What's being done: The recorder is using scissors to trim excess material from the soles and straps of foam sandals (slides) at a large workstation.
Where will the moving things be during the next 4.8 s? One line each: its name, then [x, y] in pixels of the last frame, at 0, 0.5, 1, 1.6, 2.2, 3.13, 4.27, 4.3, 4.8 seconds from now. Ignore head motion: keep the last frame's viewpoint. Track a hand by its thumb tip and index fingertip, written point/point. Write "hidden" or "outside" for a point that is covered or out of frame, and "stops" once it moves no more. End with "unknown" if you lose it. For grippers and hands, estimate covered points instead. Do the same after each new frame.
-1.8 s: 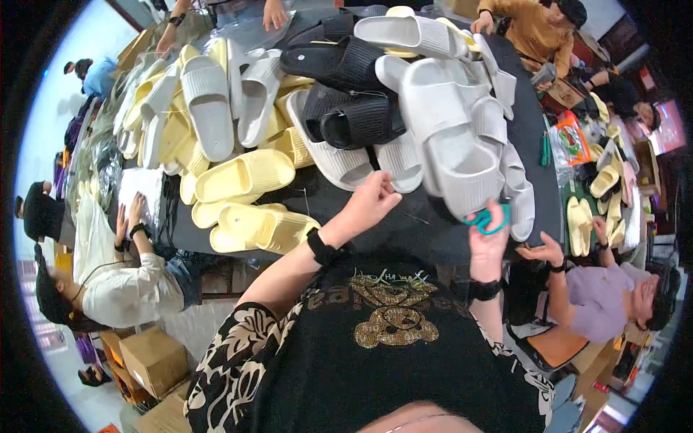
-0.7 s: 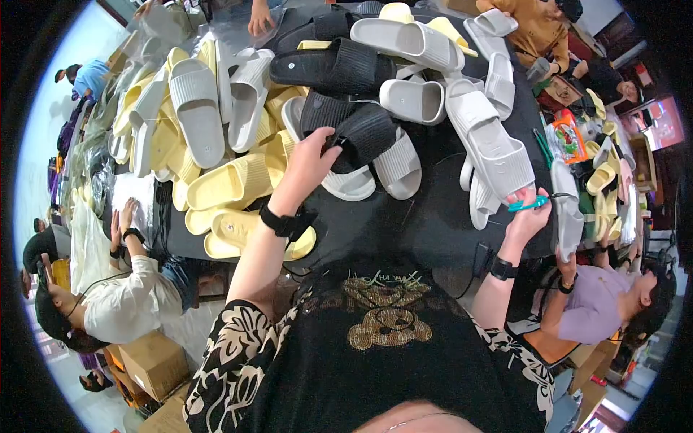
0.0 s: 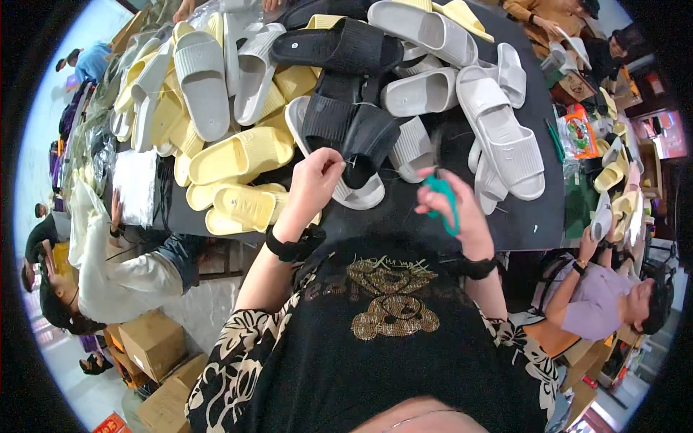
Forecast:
teal-handled scissors: [440, 193] [379, 210] [368, 199] [419, 154] [412, 128] [440, 142] [471, 147] [466, 144] [490, 125]
black foam slide: [368, 143] [369, 142] [369, 140] [377, 139] [375, 137] [388, 153] [387, 85] [382, 82] [388, 84]
black foam slide: [330, 110] [330, 110] [330, 110] [330, 110] [330, 110] [360, 105] [416, 119] [412, 116] [420, 109]
left hand: [340, 165]/[339, 163] [326, 162]/[326, 158] [330, 162]/[329, 158] [276, 157]/[278, 154] [288, 161]/[294, 158] [351, 148]/[348, 144] [393, 194]/[380, 156] [388, 194]/[377, 155] [329, 146]/[318, 128]
right hand: [426, 196]/[421, 175] [373, 222]/[359, 213] [359, 206]/[349, 197] [404, 156]/[411, 142] [397, 129]/[406, 115] [417, 148]/[425, 124] [453, 137]/[464, 115] [449, 136]/[460, 113] [483, 104]/[477, 86]

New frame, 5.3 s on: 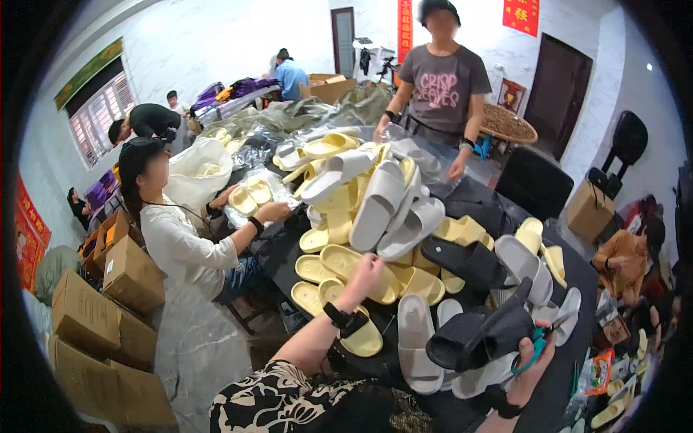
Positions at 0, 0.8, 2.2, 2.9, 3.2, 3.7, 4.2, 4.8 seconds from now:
teal-handled scissors: [537, 344] [514, 329] [469, 349] [495, 348] [496, 351] [483, 363] [490, 359] [471, 371]
black foam slide: [500, 325] [473, 326] [471, 314] [478, 325] stops
black foam slide: [466, 344] [426, 351] [398, 325] stops
left hand: [382, 259]/[378, 260] [457, 308]/[457, 312] [457, 306]/[458, 305] [447, 285]/[449, 287] [408, 241]/[412, 241] [338, 321]/[336, 322] [375, 306]/[386, 282] [436, 329]/outside
right hand: [527, 338]/[538, 323] [490, 338]/[507, 312] [471, 343]/[452, 345] [489, 338]/[492, 334] [488, 345]/[502, 341] [479, 355]/[496, 355] [486, 354]/[499, 351] [462, 368]/[482, 359]

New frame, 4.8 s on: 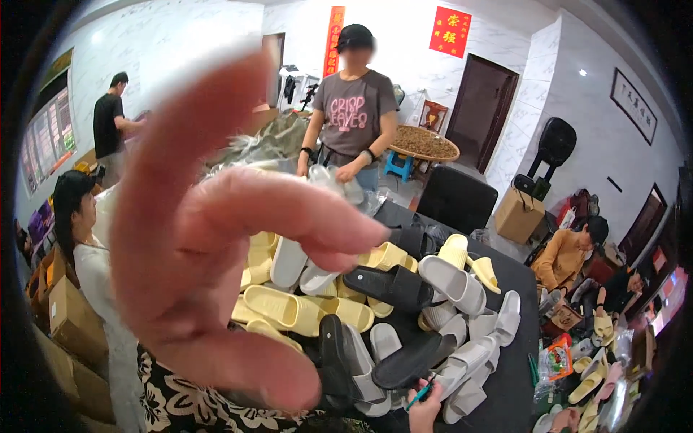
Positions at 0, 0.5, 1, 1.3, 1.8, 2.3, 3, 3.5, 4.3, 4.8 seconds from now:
teal-handled scissors: [421, 393] [419, 391] [425, 382] [429, 376] [435, 367] [434, 359] [431, 375] [429, 389] [404, 373] [421, 389]
black foam slide: [407, 362] [407, 362] [407, 362] [407, 362] [407, 362] [407, 362] [450, 336] [407, 361] [395, 360] [396, 363]
black foam slide: [336, 363] [336, 363] [336, 363] [336, 363] [336, 363] [336, 357] [359, 322] [364, 345] [359, 340] [357, 313]
left hand: [314, 388]/[209, 83] [261, 348]/[265, 54] [237, 283]/[248, 129] [272, 303]/[272, 177] [324, 350]/[328, 331] [330, 366]/[329, 370] [353, 336]/[352, 328] [351, 346]/[362, 335] [334, 330]/[338, 325] [332, 287]/[339, 284]
right hand: [412, 392]/[430, 380] [407, 390]/[432, 374] [409, 369]/[437, 352] [418, 366]/[443, 354] [428, 369]/[449, 357] [422, 363]/[445, 353] [490, 371]/[485, 357] [419, 392]/[436, 370] [402, 377]/[412, 358] [420, 399]/[422, 374]

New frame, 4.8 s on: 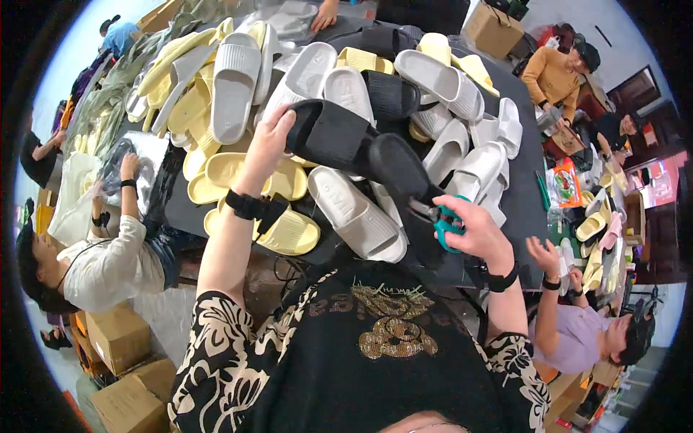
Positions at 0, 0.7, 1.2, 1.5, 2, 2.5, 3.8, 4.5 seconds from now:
teal-handled scissors: [442, 219] [417, 217] [510, 209] [516, 203] [449, 217] [383, 219] [383, 212] [382, 195]
black foam slide: [406, 189] [402, 194] [488, 189] [483, 172] stops
black foam slide: [334, 135] [371, 160] [487, 209] hidden hidden hidden hidden hidden
gray foam slide: [355, 214] [355, 214] [375, 216] [392, 210] [383, 171] [325, 176] [308, 179] [300, 175]
left hand: [292, 115]/[300, 109] [324, 121]/[335, 123] [355, 222]/[354, 215] [369, 206]/[366, 205] [326, 171]/[334, 157] [292, 189]/[302, 175] [293, 203]/[306, 191] [287, 198]/[299, 183]
right hand: [443, 231]/[439, 198] [416, 233]/[417, 201] [504, 214]/[522, 199] [509, 199]/[527, 190] [445, 221]/[437, 204] [386, 233]/[386, 203] [393, 225]/[392, 198] [386, 204]/[390, 186]

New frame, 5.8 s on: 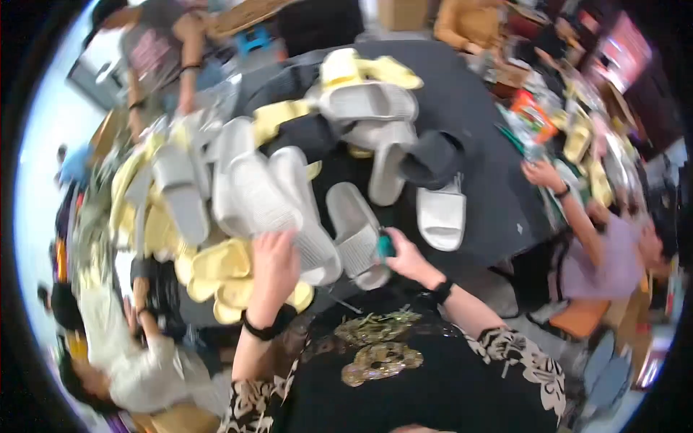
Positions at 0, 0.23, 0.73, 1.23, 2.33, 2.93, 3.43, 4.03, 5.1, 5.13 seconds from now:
teal-handled scissors: [384, 245] [412, 231] [419, 227] [401, 234] [427, 204] [361, 240] [391, 228] [349, 254] [368, 232] [370, 232]
gray foam slide: [263, 200] [260, 222] [291, 213] [313, 229] [307, 109] stops
gray foam slide: [357, 235] [374, 215] [375, 215] [375, 247] [415, 78] stops
gray foam slide: [305, 214] [305, 214] [305, 214] [305, 214] [305, 214] [305, 214] [358, 225] stops
gray foam slide: [233, 168] [233, 168] [233, 168] [233, 168] [233, 168] [233, 168] [271, 207] stops
left hand: [287, 253]/[288, 236] [288, 257]/[288, 246] [288, 246]/[251, 218] [267, 239]/[262, 226] [277, 206]/[265, 199] [281, 228]/[278, 226] [326, 226]/[321, 208] [312, 215]/[318, 214] [293, 310]/[294, 304] [293, 312]/[294, 306]
right hand: [380, 258]/[385, 228] [404, 248]/[411, 212] [416, 243]/[413, 200] [410, 252]/[388, 225] [423, 196]/[421, 185] [357, 245]/[354, 226] [385, 238]/[381, 223] [347, 247]/[338, 256] [364, 239]/[366, 221] [364, 238]/[366, 220]

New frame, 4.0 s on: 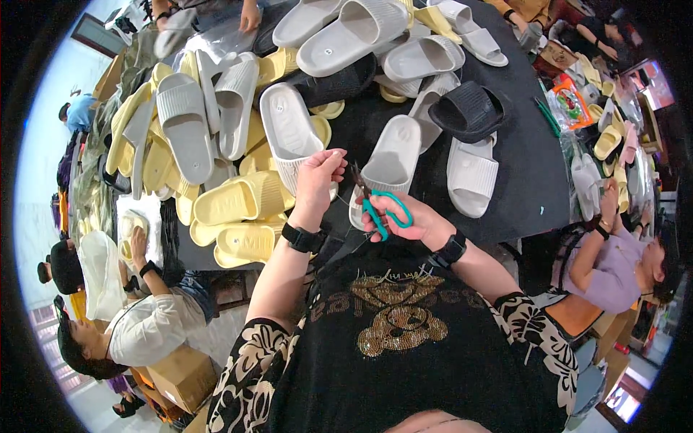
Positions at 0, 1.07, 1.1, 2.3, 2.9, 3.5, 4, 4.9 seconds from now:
teal-handled scissors: [374, 204] [395, 182] [397, 182] [425, 193] [419, 212] [404, 203] [386, 181] [508, 117]
gray foam slide: [387, 168] [387, 168] [387, 168] [419, 174] [410, 185] [397, 186] [368, 163] [482, 111]
gray foam slide: [295, 139] [295, 144] [295, 144] [335, 168] [332, 155] [348, 143] [289, 68] [293, 79]
left hand: [338, 154]/[344, 154] [302, 256]/[304, 250] [302, 259]/[303, 252] [340, 212]/[336, 201] [331, 185]/[331, 174] [315, 138]/[310, 120] [321, 137]/[314, 118] [222, 221]/[216, 213]
right hand: [373, 196]/[361, 204] [389, 189]/[394, 170] [390, 188]/[395, 169] [424, 204]/[429, 180] [429, 215]/[422, 195] [417, 207]/[399, 193] [395, 189]/[382, 169] [496, 114]/[508, 101]

